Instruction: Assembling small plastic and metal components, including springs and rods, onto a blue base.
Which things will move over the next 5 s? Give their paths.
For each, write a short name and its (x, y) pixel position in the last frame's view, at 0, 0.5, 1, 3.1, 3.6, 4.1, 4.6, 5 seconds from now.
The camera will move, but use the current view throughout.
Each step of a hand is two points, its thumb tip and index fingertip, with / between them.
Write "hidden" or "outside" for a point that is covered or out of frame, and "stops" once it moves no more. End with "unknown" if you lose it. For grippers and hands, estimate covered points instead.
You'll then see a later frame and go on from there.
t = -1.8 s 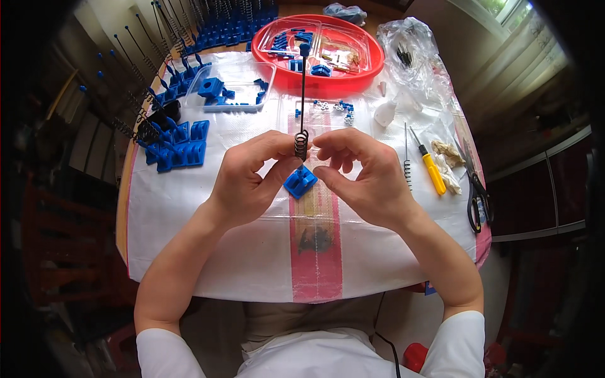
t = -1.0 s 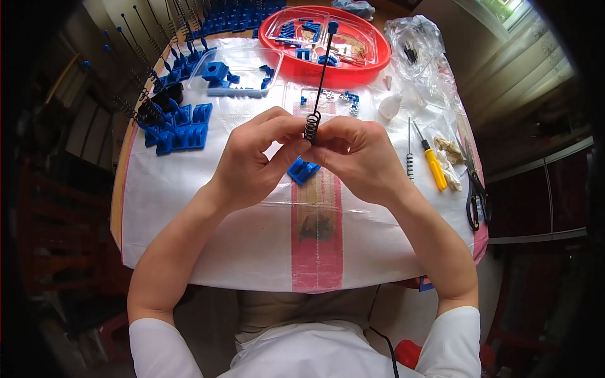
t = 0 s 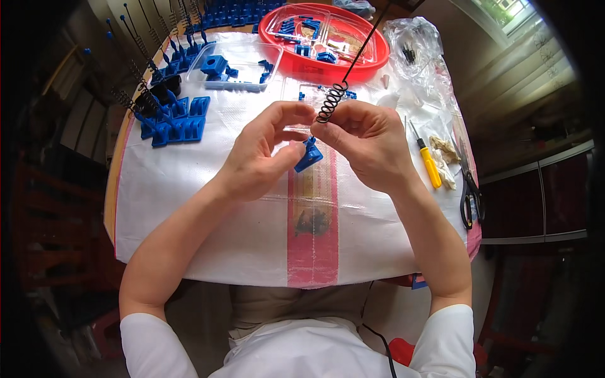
black spring rod with blue plastic base: (328, 109) (334, 103) (335, 95) (342, 124) (342, 132) (336, 123) (340, 130) (339, 134)
left hand: (301, 143)/(311, 112) (314, 148)/(319, 128) (316, 143)/(319, 135) (321, 158)/(327, 145) (321, 161)/(327, 152) (321, 161)/(329, 154) (322, 163)/(330, 155) (323, 165)/(329, 152)
right hand: (318, 127)/(316, 125) (322, 122)/(322, 120) (325, 116)/(320, 115) (332, 145)/(329, 133) (333, 151)/(331, 139) stops

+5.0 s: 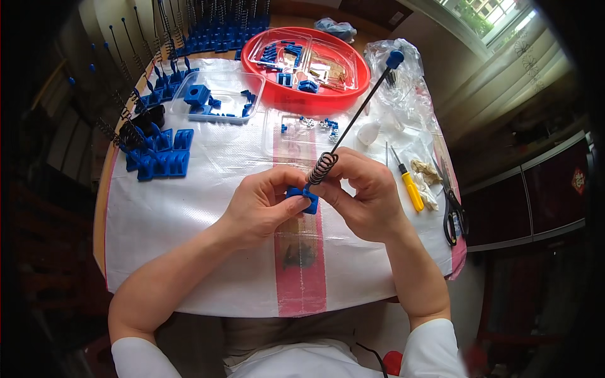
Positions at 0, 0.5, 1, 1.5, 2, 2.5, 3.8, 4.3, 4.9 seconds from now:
black spring rod with blue plastic base: (321, 170) (322, 164) (323, 164) (323, 167) (326, 164) (329, 162) (336, 166) (339, 156) (340, 152)

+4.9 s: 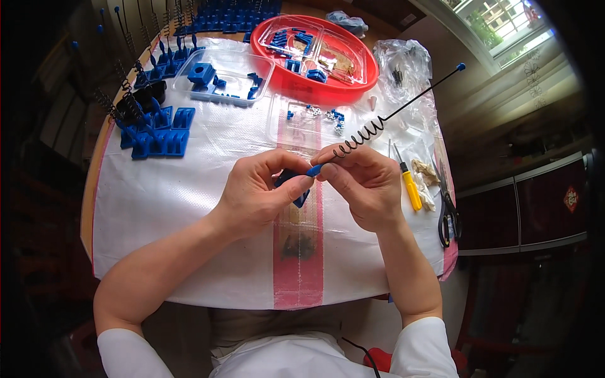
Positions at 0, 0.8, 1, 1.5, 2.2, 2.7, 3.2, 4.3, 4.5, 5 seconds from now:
black spring rod with blue plastic base: (351, 144) (349, 143) (349, 143) (348, 143) (341, 130) (343, 134) (346, 137) (358, 149) stops
left hand: (309, 180)/(314, 171) (309, 181)/(314, 171) (310, 182)/(313, 172) (309, 181)/(314, 171) (307, 178)/(316, 171) (305, 179)/(309, 170) (304, 176)/(303, 167) stops

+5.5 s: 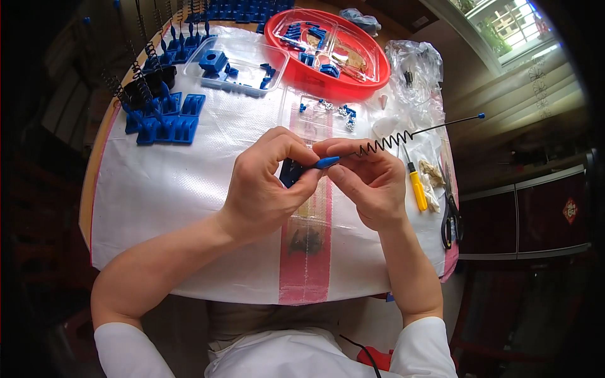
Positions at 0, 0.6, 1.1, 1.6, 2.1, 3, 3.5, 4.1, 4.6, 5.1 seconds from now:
black spring rod with blue plastic base: (373, 146) (375, 148) (371, 151) (368, 143) (361, 131) (350, 131) (357, 136) (351, 136) stops
left hand: (313, 170)/(311, 163) (314, 171)/(313, 165) (313, 172)/(311, 164) (312, 172)/(312, 160) (316, 172)/(321, 170) (319, 170)/(325, 177) (313, 166)/(319, 176) stops
right hand: (332, 173)/(329, 150) (332, 170)/(331, 156) (328, 170)/(326, 159) (327, 169)/(322, 155) (349, 156)/(338, 143) (342, 151)/(331, 150) (335, 161)/(326, 154) (324, 163)/(319, 158) stops

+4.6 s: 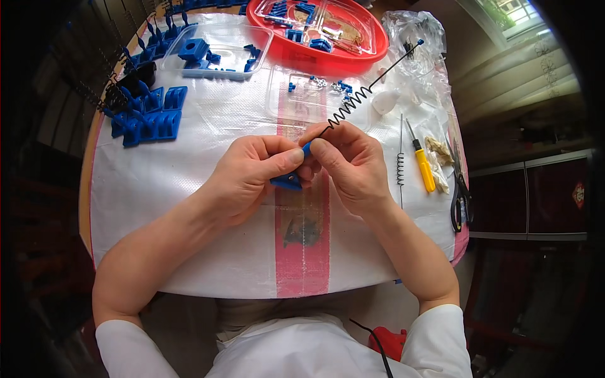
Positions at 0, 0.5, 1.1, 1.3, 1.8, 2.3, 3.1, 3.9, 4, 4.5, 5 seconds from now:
black spring rod with blue plastic base: (342, 112) (340, 112) (346, 112) (348, 117) (350, 119) (351, 123) (355, 125) (342, 119) (341, 118) (337, 117) (342, 113)
left hand: (299, 150)/(310, 159) (298, 150)/(310, 158) (301, 154)/(304, 151) (302, 154)/(304, 148) (302, 155)/(308, 150) (301, 151)/(304, 147) (302, 153)/(304, 144) (302, 157)/(303, 154) (301, 157)/(301, 155) (300, 155)/(301, 156) (303, 156)/(302, 150)

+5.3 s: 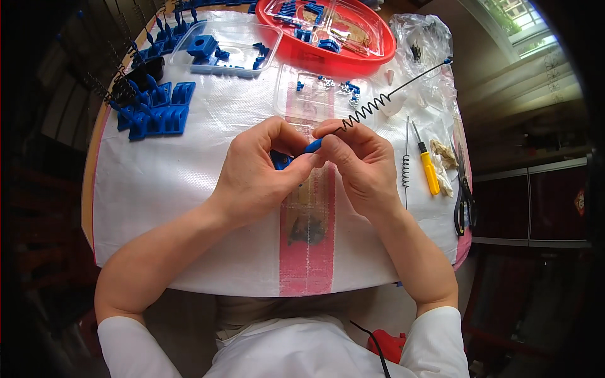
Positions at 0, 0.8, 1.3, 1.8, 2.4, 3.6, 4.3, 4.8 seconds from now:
black spring rod with blue plastic base: (356, 116) (354, 113) (352, 114) (350, 108) (292, 65) (271, 62) (257, 70) (268, 66)
left hand: (310, 159)/(306, 151) (310, 151)/(317, 150) (310, 151)/(315, 151) (308, 147)/(316, 148) (280, 115)/(294, 116) (283, 119)/(299, 117) (287, 126)/(306, 119) (289, 126)/(305, 120)
right hand: (328, 142)/(321, 132) (329, 138)/(320, 131) (323, 142)/(316, 133) (323, 138)/(314, 130) (322, 142)/(318, 123) (307, 157)/(319, 122) (300, 174)/(321, 142) (305, 166)/(326, 137)

